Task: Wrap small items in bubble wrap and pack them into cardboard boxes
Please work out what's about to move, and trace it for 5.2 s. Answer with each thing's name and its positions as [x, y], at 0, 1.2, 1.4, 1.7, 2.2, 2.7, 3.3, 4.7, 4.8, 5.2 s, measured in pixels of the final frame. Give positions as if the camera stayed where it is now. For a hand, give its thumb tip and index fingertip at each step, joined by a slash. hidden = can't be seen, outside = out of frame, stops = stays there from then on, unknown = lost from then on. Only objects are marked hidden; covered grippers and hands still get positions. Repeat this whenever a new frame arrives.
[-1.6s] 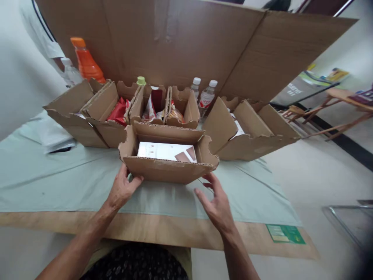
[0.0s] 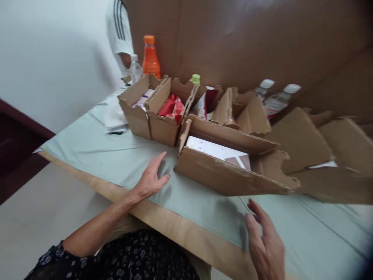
bubble wrap strip: hidden [169, 199] [174, 211] [177, 214] [182, 230] [186, 226] [187, 213] [157, 190] [156, 193] [150, 186]
left hand: [164, 171]/[163, 151] [158, 224]/[158, 213] [146, 204]/[151, 194] [164, 221]/[171, 202] [138, 208]/[143, 199] [157, 199]/[160, 185] [148, 195]/[152, 183] [151, 158]/[154, 143] [152, 161]/[155, 147] [138, 220]/[145, 201]
right hand: [245, 213]/[246, 200] [195, 222]/[193, 212] [199, 227]/[199, 214] [187, 227]/[185, 217] [202, 251]/[200, 249] [206, 247]/[205, 246] [248, 233]/[241, 214] [175, 221]/[171, 200] [169, 219]/[163, 205] [164, 213]/[160, 204]

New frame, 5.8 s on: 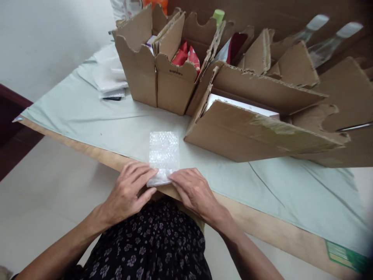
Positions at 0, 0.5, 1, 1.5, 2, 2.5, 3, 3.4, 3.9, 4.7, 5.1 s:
cardboard box with white carton: [255, 118] [255, 118] [255, 118] [255, 118] [255, 118] [265, 123] [279, 122] [261, 128] [297, 135] [354, 210] [339, 205]
bubble wrap strip: [163, 159] [164, 156] [164, 155] [187, 181] outside [322, 122] outside stops
left hand: [154, 181]/[160, 167] [154, 173]/[158, 159] [150, 158]/[147, 146] [175, 175]/[167, 149] [233, 130]/[272, 95] [230, 129]/[258, 106] [223, 134]/[270, 93] [220, 147]/[205, 107] [207, 172]/[195, 119] [260, 169]/[260, 132] [258, 211]/[253, 171]
right hand: [174, 179]/[164, 176] [174, 174]/[169, 169] [175, 163]/[170, 161] [189, 190]/[196, 162] outside [306, 128]/[290, 127] [339, 128]/[324, 123] [274, 171]/[291, 143] [291, 189]/[340, 150] [313, 260]/[341, 251] [331, 223]/[317, 212]

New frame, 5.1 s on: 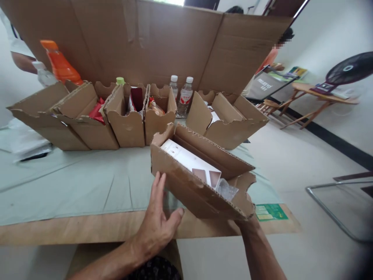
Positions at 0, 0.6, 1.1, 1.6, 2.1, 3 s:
cardboard box with white carton: [198, 177] [208, 157] [196, 139] [179, 114] stops
cardboard box with cracker packet: [160, 114] [160, 114] [160, 114] [160, 114] [160, 114] [159, 129]
left hand: [177, 207]/[163, 175] [194, 194]/[185, 158] [179, 167]/[175, 152] [172, 167]/[163, 152] [172, 172]/[167, 152] [142, 181]/[142, 163]
right hand: [223, 190]/[220, 185] [216, 187]/[219, 180] [203, 164]/[207, 171] [178, 164]/[175, 156] [176, 161]/[174, 147] [163, 141]/[159, 141]

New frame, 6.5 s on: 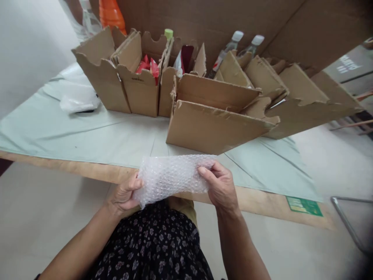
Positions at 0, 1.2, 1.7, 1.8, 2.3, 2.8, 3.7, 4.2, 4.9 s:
bubble wrap strip: [174, 176] [191, 168] [189, 165] [190, 165] [180, 166] [187, 168] [163, 166] [146, 169] [149, 148]
left hand: [143, 176]/[157, 173] [153, 166]/[147, 152] [170, 171]/[169, 156] [163, 166]/[165, 163] [139, 166]/[139, 152] [163, 174]/[165, 162] [133, 128]/[137, 118] [122, 189]/[136, 165] [133, 164]/[135, 148]
right hand: [199, 165]/[197, 164] [232, 177]/[226, 172] [199, 178]/[197, 170] [200, 178]/[197, 170] [205, 179]/[203, 171] [236, 186]/[232, 174] [182, 206]/[178, 182] [157, 198]/[149, 193] [159, 177]/[149, 170]

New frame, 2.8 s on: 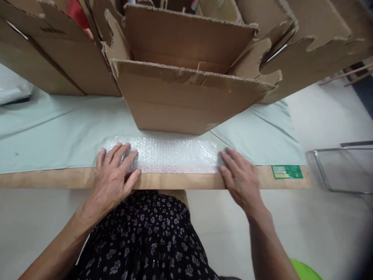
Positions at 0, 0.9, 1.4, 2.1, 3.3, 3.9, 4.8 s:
bubble wrap strip: [166, 155] [132, 162] [104, 172] [111, 142] [108, 149] [107, 166] hidden
left hand: [137, 168]/[138, 154] [81, 120]/[82, 104] [65, 210]/[85, 172] [96, 165]/[93, 145] [99, 157]/[97, 146] [98, 175]/[86, 151] [141, 95]/[150, 65]
right hand: [220, 165]/[217, 152] [159, 202]/[151, 176] [120, 206]/[117, 197] [132, 173]/[118, 168] [122, 163]/[115, 153] [120, 168]/[114, 161] outside

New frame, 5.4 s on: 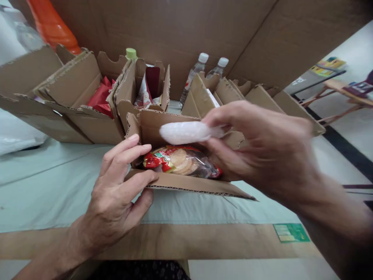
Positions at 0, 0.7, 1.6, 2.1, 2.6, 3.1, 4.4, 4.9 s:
cardboard box with white carton: [213, 93] [213, 93] [213, 93] [213, 93] [213, 121] [223, 114] stops
cardboard box with cracker packet: [184, 159] [185, 158] [168, 196] [161, 193] [164, 192] [166, 196] [207, 167] [207, 163]
bubble wrap strip: [191, 132] [121, 178] stops
left hand: [145, 180]/[157, 180] [134, 187]/[109, 144] [119, 218]/[104, 183] [121, 207]/[112, 184] [122, 204]/[115, 183] [117, 211]/[105, 181] [174, 184]/[163, 155] [169, 174]/[170, 148]

